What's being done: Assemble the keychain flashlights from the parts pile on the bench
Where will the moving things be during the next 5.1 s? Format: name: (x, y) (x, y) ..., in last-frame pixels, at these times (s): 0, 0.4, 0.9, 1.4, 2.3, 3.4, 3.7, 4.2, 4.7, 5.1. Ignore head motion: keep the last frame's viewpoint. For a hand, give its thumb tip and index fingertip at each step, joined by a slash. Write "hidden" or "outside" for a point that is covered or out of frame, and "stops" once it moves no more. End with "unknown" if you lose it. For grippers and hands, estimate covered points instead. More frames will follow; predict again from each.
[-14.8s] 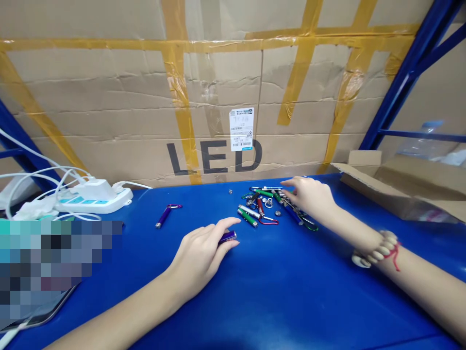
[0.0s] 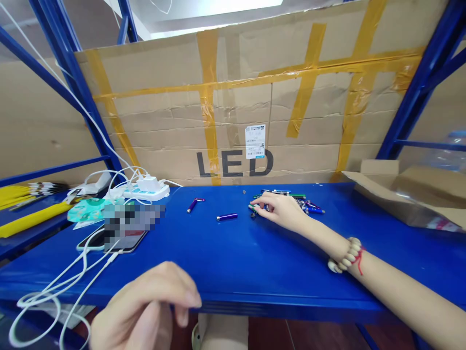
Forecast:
purple flashlight body: (227, 217) (227, 217) (227, 217) (230, 216) (233, 215) (243, 224) (244, 230) (240, 224) (239, 219) (241, 230)
silver flashlight end cap: (253, 215) (251, 216) (250, 217) (248, 218) (246, 210) (249, 217) (251, 226) (247, 218) (246, 213) (247, 222)
right hand: (256, 208)/(253, 206) (253, 219)/(252, 218) (250, 220)/(249, 220) (249, 221)/(249, 218) (249, 214)/(242, 210) (245, 218)/(248, 215) (247, 229)/(252, 228) (243, 222)/(252, 230) (247, 216)/(252, 212) (250, 218)/(251, 225)

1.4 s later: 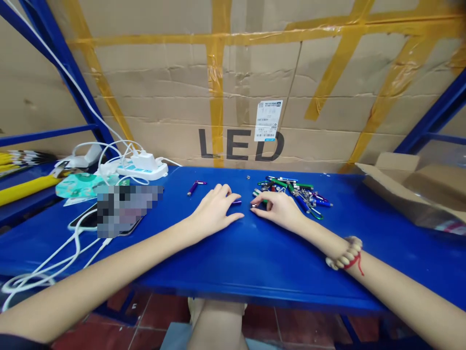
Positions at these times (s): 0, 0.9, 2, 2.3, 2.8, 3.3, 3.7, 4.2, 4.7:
purple flashlight body: (232, 202) (236, 202) (246, 213) (248, 219) (244, 213) (243, 207) (245, 218) stops
silver flashlight end cap: (253, 206) (254, 200) (256, 208) (257, 217) (254, 209) (253, 203) (254, 213) (253, 219) (252, 214)
left hand: (242, 214)/(240, 196) (239, 202)/(242, 199) (243, 212)/(253, 210) (246, 218)/(255, 217) (242, 212)/(258, 208) (244, 207)/(255, 209) (245, 215)/(259, 220) (245, 221)/(257, 223) (244, 216)/(249, 220)
right hand: (253, 209)/(252, 206) (256, 205)/(249, 200) (252, 209)/(254, 205) (253, 220)/(258, 218) (250, 214)/(258, 221) (254, 206)/(259, 201) (258, 209)/(258, 216) (255, 217)/(257, 221) (253, 212)/(254, 217)

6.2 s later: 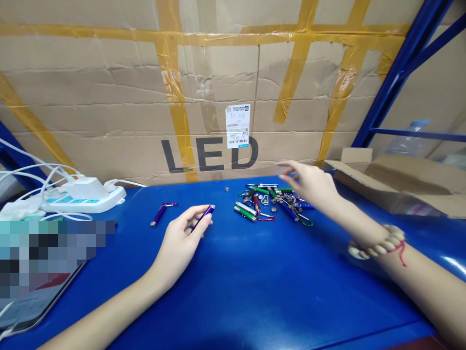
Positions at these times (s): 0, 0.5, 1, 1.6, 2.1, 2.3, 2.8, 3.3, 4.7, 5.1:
purple flashlight body: (203, 216) (204, 218) (205, 219) (206, 221) (207, 221) (208, 222) (207, 222) (207, 222) (219, 230) (224, 236)
silver flashlight end cap: hidden hidden hidden hidden hidden hidden hidden (275, 200) (245, 211) (236, 231)
left hand: (213, 213)/(213, 207) (217, 215)/(215, 210) (218, 217)/(216, 211) (217, 219)/(217, 212) (218, 220)/(218, 213) (218, 220)/(218, 213) (217, 220)/(218, 212) (218, 220)/(218, 213) (225, 229)/(233, 226) (230, 238)/(240, 233)
right hand: (283, 178)/(277, 170) (280, 196)/(279, 192) (280, 197)/(278, 193) (277, 199)/(275, 198) (277, 199)/(277, 199) (278, 199)/(276, 198) (275, 195)/(279, 197) (278, 202)/(277, 200) (245, 208)/(243, 212) (236, 226)/(235, 231)

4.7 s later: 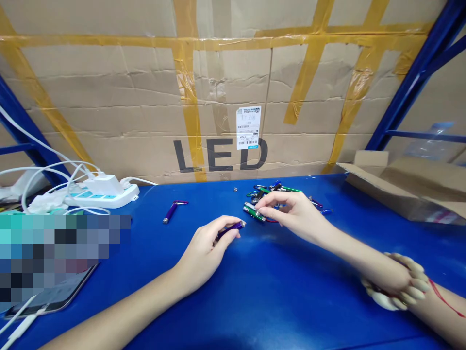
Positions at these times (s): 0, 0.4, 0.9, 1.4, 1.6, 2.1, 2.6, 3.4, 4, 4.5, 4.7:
purple flashlight body: (231, 228) (236, 234) (243, 250) (242, 253) (241, 249) (237, 242) (234, 234) (237, 247) (231, 234) (232, 237) (236, 242)
silver flashlight end cap: (257, 211) (248, 229) (255, 247) (253, 250) (252, 247) (250, 237) (248, 228) (251, 241) (246, 228) (247, 233) (249, 239)
left hand: (238, 227)/(244, 225) (243, 236)/(251, 232) (245, 254)/(256, 251) (245, 257)/(254, 252) (243, 255)/(251, 250) (242, 247)/(253, 239) (240, 236)/(248, 230) (240, 250)/(247, 254) (239, 236)/(249, 229) (239, 237)/(249, 232) (240, 243)/(254, 241)
right hand: (257, 208)/(254, 211) (249, 225)/(247, 230) (254, 254)/(258, 248) (250, 255)/(257, 252) (248, 253)/(257, 250) (247, 245)/(258, 247) (250, 226)/(248, 225) (246, 250)/(258, 253) (244, 234)/(250, 233) (255, 233)/(248, 231) (256, 235)/(251, 238)

